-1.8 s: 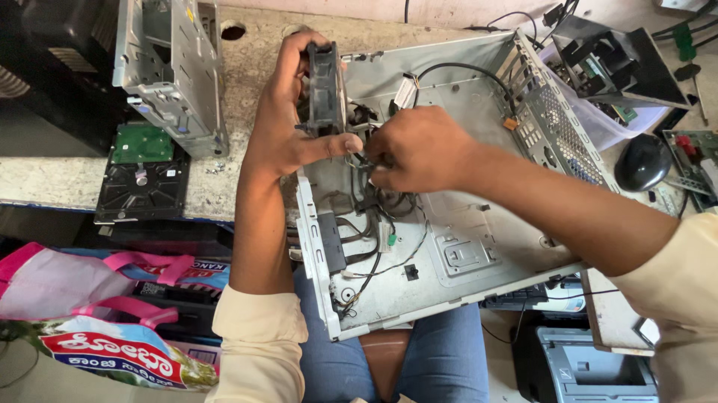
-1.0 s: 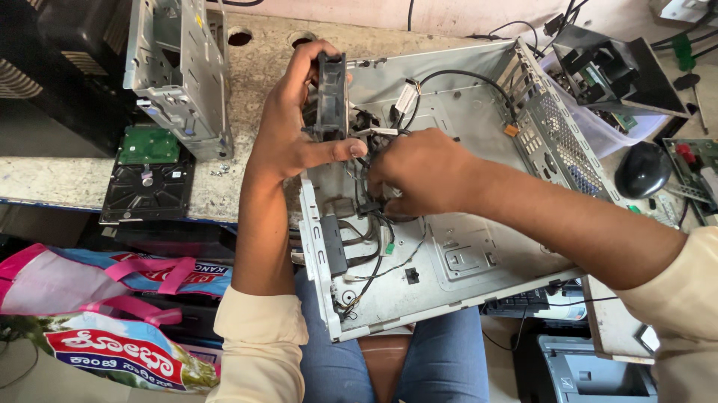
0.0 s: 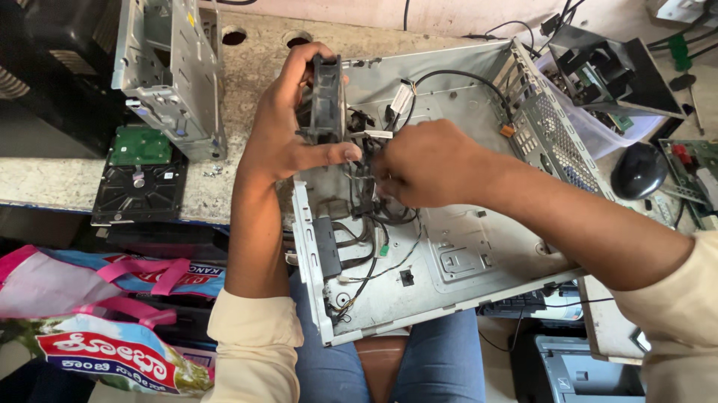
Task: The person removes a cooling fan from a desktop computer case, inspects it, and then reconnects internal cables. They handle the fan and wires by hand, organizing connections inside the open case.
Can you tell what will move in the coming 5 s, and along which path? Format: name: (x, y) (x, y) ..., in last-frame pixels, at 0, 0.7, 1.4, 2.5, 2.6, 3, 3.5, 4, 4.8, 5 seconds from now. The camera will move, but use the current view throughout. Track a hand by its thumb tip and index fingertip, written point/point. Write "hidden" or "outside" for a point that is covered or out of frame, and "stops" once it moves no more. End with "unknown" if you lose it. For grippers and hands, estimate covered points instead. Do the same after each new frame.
black cooling fan: (326, 100) (329, 103) (330, 104) (324, 99) (327, 99) (323, 95) (329, 102) (339, 100) (340, 104) (345, 109)
left hand: (356, 157)/(327, 66) (361, 163)/(331, 69) (359, 164)/(332, 71) (350, 152)/(320, 61) (359, 153)/(325, 61) (357, 154)/(318, 59) (363, 160)/(326, 74) (374, 157)/(334, 72) (374, 156)/(335, 72) (379, 159)/(337, 78)
right hand: (390, 192)/(395, 186) (387, 201)/(387, 190) (382, 216)/(391, 198) (468, 104)/(445, 126) (431, 99)/(434, 95) (376, 203)/(397, 183) (384, 209)/(394, 192) (385, 205)/(389, 179) (384, 212)/(394, 187) (382, 206)/(390, 191)

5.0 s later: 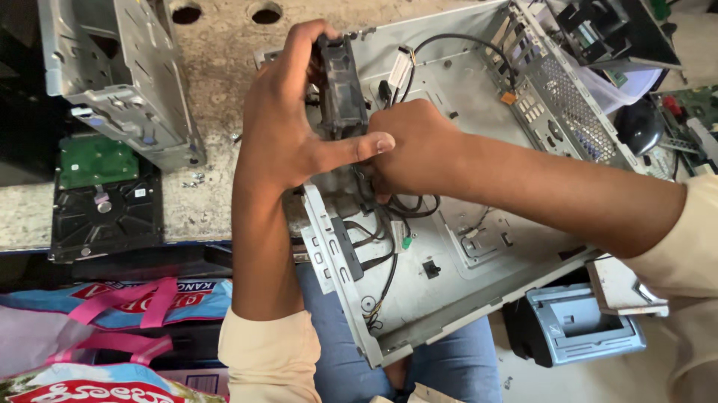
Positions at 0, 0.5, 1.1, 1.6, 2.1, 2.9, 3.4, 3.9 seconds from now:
black cooling fan: (342, 87) (320, 80) (335, 116) outside (444, 330) (466, 219) hidden hidden
open desktop computer case: (458, 179) (458, 179) (458, 179) (458, 179) (458, 179) (462, 217) (419, 162) (440, 141)
bundle of black cables: (389, 185) (384, 179) (398, 204) (447, 149) stops
left hand: (386, 145)/(329, 49) (368, 133)/(318, 33) (340, 138)/(301, 47) outside/(387, 348) (486, 342)/(404, 244) (467, 331)/(477, 315) (463, 206)/(447, 144) (471, 174)/(470, 95)
right hand: (384, 192)/(393, 175) (383, 202)/(400, 170) (418, 134)/(418, 113) (509, 276)/(496, 247) outside/(458, 283) (496, 224)/(489, 205) unknown

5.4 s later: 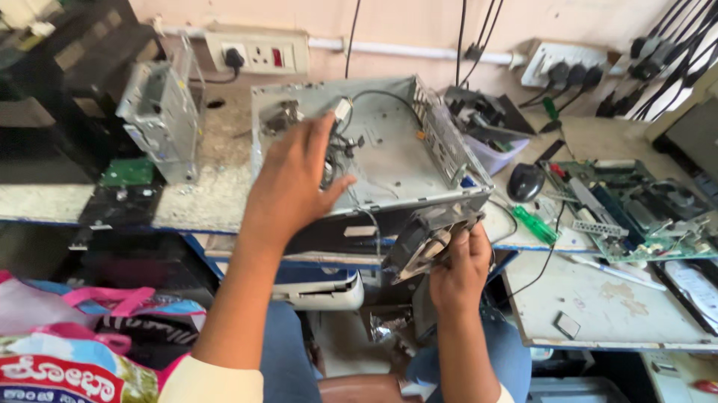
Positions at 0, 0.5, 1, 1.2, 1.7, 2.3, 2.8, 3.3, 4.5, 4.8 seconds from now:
black cooling fan: (429, 241) (428, 237) (407, 251) (406, 251) (404, 255) (407, 255) (399, 243) (400, 244) (404, 227) (403, 228)
open desktop computer case: (365, 162) (383, 181) stops
left hand: (352, 179)/(327, 109) (399, 254)/(368, 213) (429, 293)/(375, 234) (425, 292)/(375, 238) (423, 293)/(374, 241) (424, 295)/(376, 241) (423, 289)/(377, 222) (527, 371)/(498, 272) (425, 278)/(377, 202) (407, 264)/(383, 198)
right hand: (464, 231)/(456, 213) (442, 244)/(449, 230) (411, 271)/(431, 264) (402, 281)/(434, 263) (458, 256)/(436, 242) (456, 253)/(433, 236) (436, 249)/(423, 222) (437, 245)/(431, 220) (437, 245)/(434, 217) (430, 249)/(432, 219)

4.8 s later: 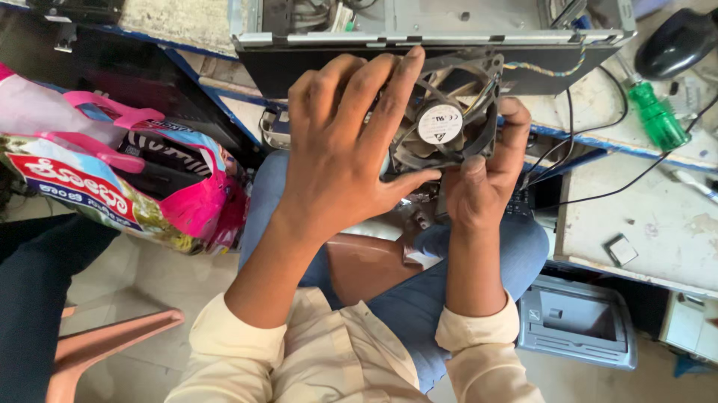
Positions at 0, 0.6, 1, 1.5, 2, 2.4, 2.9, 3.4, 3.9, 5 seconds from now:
perforated metal slot cover: outside outside outside outside outside outside outside outside hidden (519, 120)
left hand: (430, 178)/(413, 55) (451, 170)/(426, 61) (439, 181)/(438, 103) (439, 171)/(414, 95) (431, 167)/(415, 55) (434, 168)/(428, 72) (435, 176)/(444, 77) (432, 169)/(441, 73) stops
right hand: (475, 163)/(499, 109) (488, 151)/(481, 98) (479, 159)/(492, 105) (465, 155)/(484, 114) (459, 138)/(485, 97) (681, 139)/(694, 131) (683, 168)/(711, 133) (700, 159)/outside (688, 183)/outside (478, 124)/(528, 113)

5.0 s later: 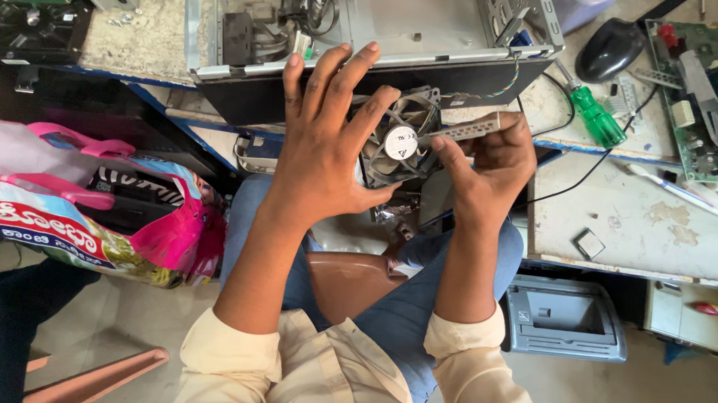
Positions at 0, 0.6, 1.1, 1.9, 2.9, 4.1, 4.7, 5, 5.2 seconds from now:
perforated metal slot cover: (462, 131) (459, 147) (442, 145) (441, 162) (376, 178) (441, 160) (437, 161) stops
left hand: (396, 179)/(395, 94) (396, 179)/(395, 97) (395, 177)/(396, 97) (394, 180)/(393, 96) (380, 151)/(390, 92) (396, 179)/(395, 94) stops
right hand: (434, 136)/(477, 124) (445, 154)/(453, 149) (443, 151)/(450, 146) (434, 143)/(440, 150) (369, 171)/(396, 175) (432, 138)/(441, 137) (412, 137)/(440, 141) (413, 135)/(434, 146) (415, 130)/(435, 140)

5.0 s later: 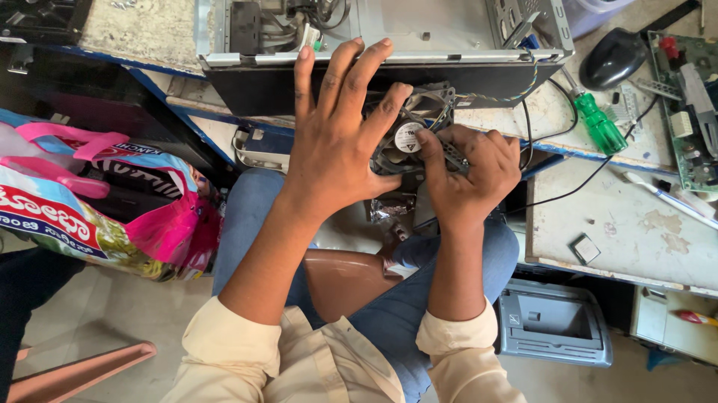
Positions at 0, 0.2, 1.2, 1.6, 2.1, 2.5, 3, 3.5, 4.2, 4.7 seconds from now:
perforated metal slot cover: (451, 153) (449, 156) (455, 154) (440, 145) (449, 152) (445, 152) (449, 159) (459, 163) (435, 147) (438, 153)
right hand: (422, 131)/(443, 142) (424, 126)/(444, 137) (441, 133)/(450, 141) (413, 139)/(442, 139) (420, 133)/(446, 149) (421, 140)/(441, 147) (411, 158)/(439, 148) (440, 167)/(451, 164) (418, 147)/(435, 136) (418, 151)/(433, 149)

